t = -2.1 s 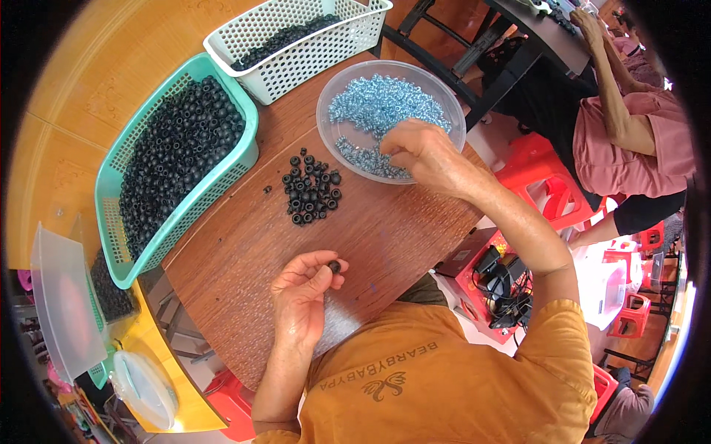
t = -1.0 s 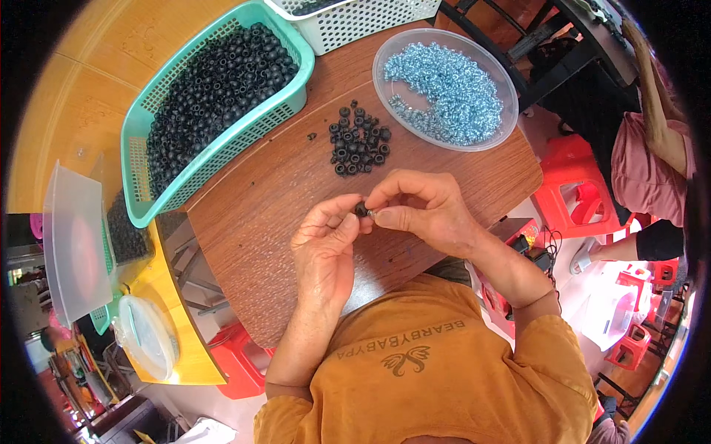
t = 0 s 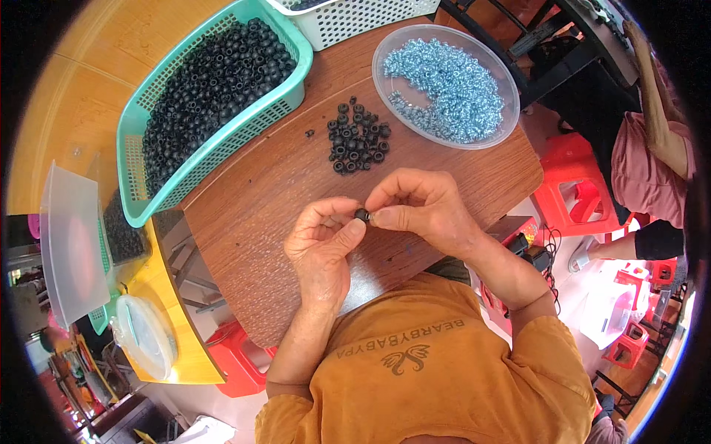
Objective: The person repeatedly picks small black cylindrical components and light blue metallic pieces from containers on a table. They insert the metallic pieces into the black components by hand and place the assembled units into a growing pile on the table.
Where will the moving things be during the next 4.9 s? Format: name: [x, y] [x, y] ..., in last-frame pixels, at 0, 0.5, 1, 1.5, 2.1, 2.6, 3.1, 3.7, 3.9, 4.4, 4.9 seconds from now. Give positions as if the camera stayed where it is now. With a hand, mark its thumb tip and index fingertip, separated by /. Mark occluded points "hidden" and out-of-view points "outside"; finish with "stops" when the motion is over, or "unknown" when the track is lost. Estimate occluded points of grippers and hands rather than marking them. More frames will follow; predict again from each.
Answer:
black cylindrical cap: [362, 215] [365, 213] [346, 212] [326, 205] [350, 214] [356, 222] [353, 220] [357, 220] [363, 223] stops
small black plug: [310, 133] [310, 133] [310, 133] hidden hidden hidden hidden [364, 224] [365, 223] [370, 221] [375, 215]
left hand: [364, 223]/[348, 201] [367, 223]/[353, 201] [347, 218]/[336, 203] [322, 211]/[318, 196] [343, 217]/[344, 202] [350, 226]/[348, 210] [349, 226]/[345, 209] [353, 227]/[345, 210] [360, 230]/[354, 214] stops
right hand: [379, 217]/[373, 208] [374, 212]/[377, 214] [361, 195]/[366, 196] [307, 135]/[305, 132] [342, 195]/[336, 190] [351, 212]/[350, 206] [371, 214]/[364, 208] [373, 227]/[371, 215] [376, 225]/[371, 213] [378, 227]/[373, 215] [383, 218]/[377, 205]

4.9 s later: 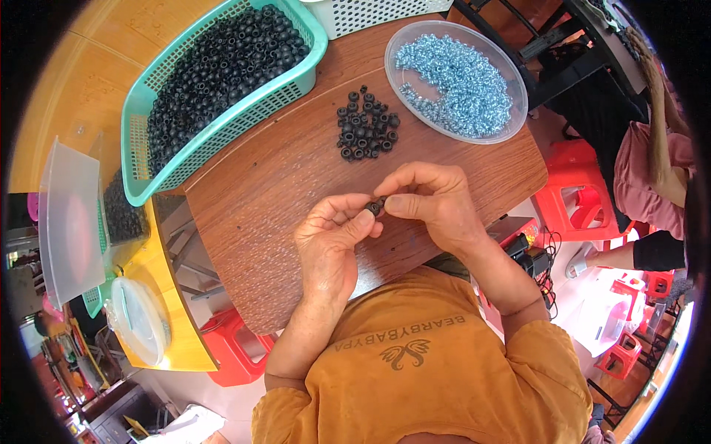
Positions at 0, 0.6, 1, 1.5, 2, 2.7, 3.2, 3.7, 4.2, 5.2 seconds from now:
black cylindrical cap: [372, 208] [370, 207] [369, 206] [370, 203] [373, 213] [391, 157] hidden hidden hidden hidden
black cylindrical cap: hidden hidden hidden hidden hidden hidden hidden [333, 109] [314, 186] [366, 204]
left hand: [367, 212]/[364, 200] [365, 211]/[362, 199] [364, 209]/[362, 199] [364, 208]/[357, 191] [369, 218]/[350, 196] [326, 168]/[326, 152] [343, 112]/[343, 104] [329, 114]/[330, 98] [306, 186]/[312, 180] [359, 204]/[363, 195]
right hand: [389, 206]/[383, 193] [387, 207]/[382, 196] [386, 208]/[374, 197] [380, 216]/[377, 192] [378, 220]/[381, 204] [388, 170]/[391, 146] outside outside [456, 123]/[455, 115] [462, 109]/[460, 106]

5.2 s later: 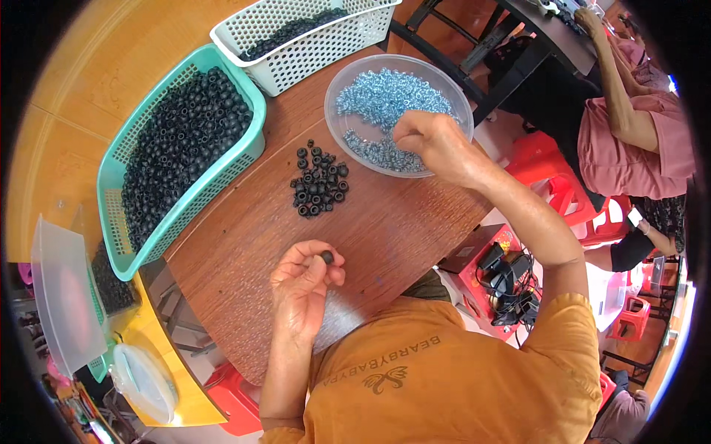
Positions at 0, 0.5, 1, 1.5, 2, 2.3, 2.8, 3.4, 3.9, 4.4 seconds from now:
black cylindrical cap: [327, 258] [327, 255] [309, 256] [306, 256] [308, 255] [312, 257] [310, 257] [310, 254] [314, 261] [301, 250]
light blue metal spring: hidden [342, 244] [331, 255] [326, 255] [317, 256] hidden hidden hidden hidden hidden
left hand: [320, 260]/[323, 250] [324, 260]/[317, 244] [303, 261]/[309, 242] [299, 261]/[303, 247] [304, 260]/[303, 244] [310, 262]/[304, 249] [307, 262]/[304, 248] [306, 262]/[303, 247] [316, 266]/[311, 251] [298, 254]/[296, 243]
right hand: [405, 144]/[403, 142] [351, 237]/[349, 231] [340, 248]/[338, 244] [333, 253]/[330, 245] [325, 255]/[321, 246] [322, 254]/[322, 247] [322, 250]/[326, 249] [317, 251]/[323, 248] [320, 255]/[328, 255] [335, 180]/[332, 171]

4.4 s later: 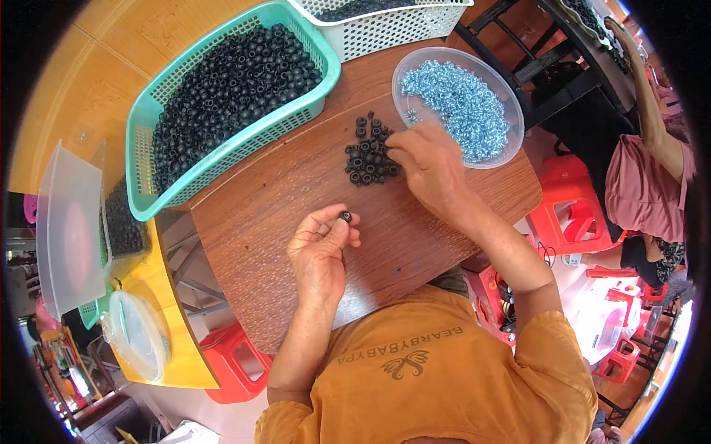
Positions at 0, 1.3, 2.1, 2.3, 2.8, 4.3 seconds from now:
black cylindrical cap: [345, 216] [298, 205] [299, 212] [316, 214] [318, 214] [348, 232]
left hand: [342, 220]/[341, 209] [298, 207]/[292, 202] [300, 214]/[295, 207] [315, 218]/[312, 209] [318, 217]/[312, 207] [349, 238]/[340, 223]
right hand: [393, 153]/[392, 143] [313, 177]/[307, 171] [314, 182]/[311, 175] [328, 192]/[324, 188] [347, 223]/[342, 213] [364, 230]/[362, 221]

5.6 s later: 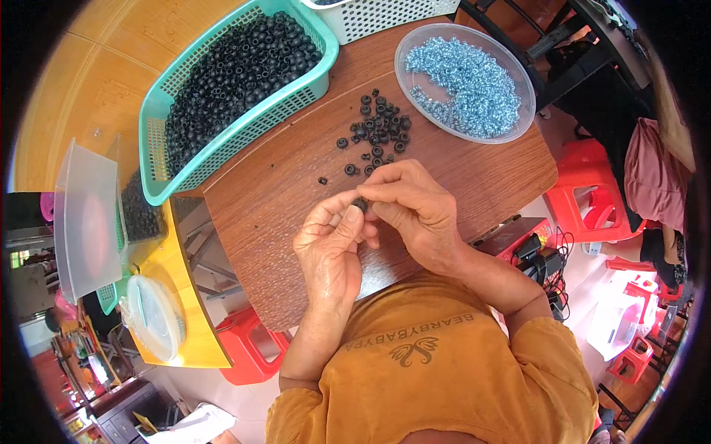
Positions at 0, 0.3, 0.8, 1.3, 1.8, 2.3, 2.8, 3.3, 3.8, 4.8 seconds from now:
black cylindrical cap: [360, 204] [365, 206] [365, 207] [365, 208] [365, 214] [364, 212] [364, 210] [363, 208] [378, 150] [405, 39]
left hand: [355, 208]/[356, 196] [360, 209]/[361, 197] [358, 207]/[355, 196] [354, 209]/[359, 202] [356, 216]/[356, 212] [356, 203]/[357, 193] [349, 205]/[352, 196] [356, 210]/[364, 208] [353, 213]/[362, 210] [346, 182]/[351, 161]
right hand: [377, 209]/[368, 194] [377, 215]/[369, 196] [373, 213]/[369, 193] [372, 215]/[369, 192] [368, 220]/[368, 203] [373, 208]/[362, 192] [365, 212]/[360, 186] [365, 220]/[365, 190] [367, 228]/[367, 202] [409, 50]/[406, 32]

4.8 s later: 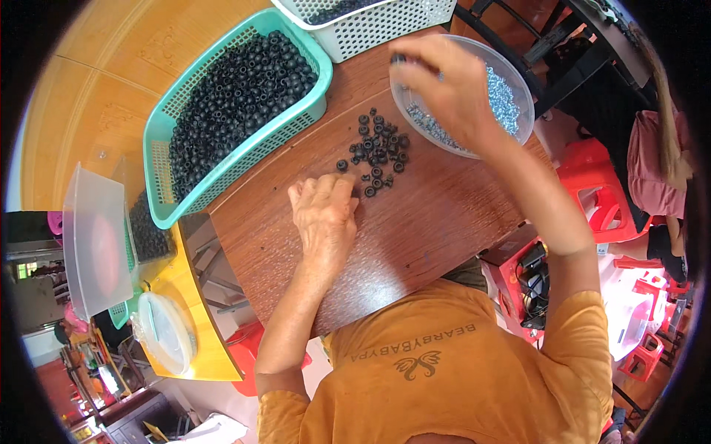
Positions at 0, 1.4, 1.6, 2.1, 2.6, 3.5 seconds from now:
black cylindrical cap: hidden [360, 230] [367, 233] [367, 238] [376, 243] [384, 241]
left hand: [348, 202]/[351, 182] [349, 231]/[345, 219] [358, 231]/[351, 219] [364, 241]/[357, 229] [371, 247]/[366, 234] [381, 243]/[377, 232]
right hand: [401, 70]/[398, 51] [374, 227]/[362, 222] [379, 231]/[364, 223] [471, 297]/[474, 282] [531, 297]/[538, 303] [475, 144]/[474, 139]

